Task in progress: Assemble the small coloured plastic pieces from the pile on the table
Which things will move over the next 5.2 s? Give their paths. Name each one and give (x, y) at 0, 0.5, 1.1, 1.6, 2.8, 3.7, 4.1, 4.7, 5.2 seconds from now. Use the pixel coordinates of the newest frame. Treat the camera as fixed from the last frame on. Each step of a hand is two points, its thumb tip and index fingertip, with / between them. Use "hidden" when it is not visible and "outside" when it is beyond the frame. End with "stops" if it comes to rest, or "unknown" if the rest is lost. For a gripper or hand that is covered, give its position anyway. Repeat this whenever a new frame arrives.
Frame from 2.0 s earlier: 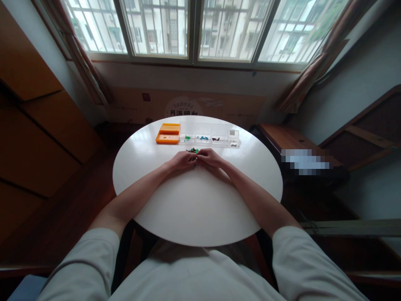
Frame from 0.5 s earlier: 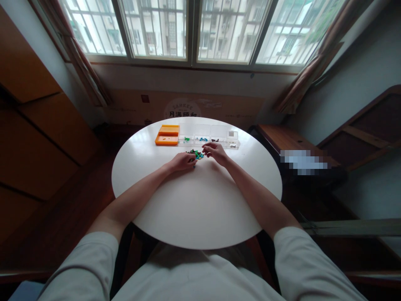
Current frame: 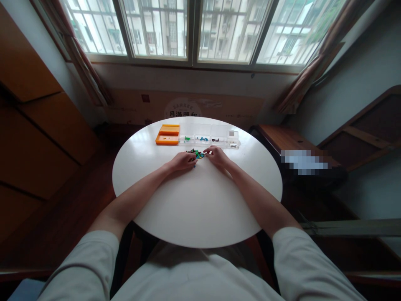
right hand: (206, 154)/(203, 153) (205, 153)/(203, 154) (199, 156)/(199, 154) (199, 159)/(197, 157) stops

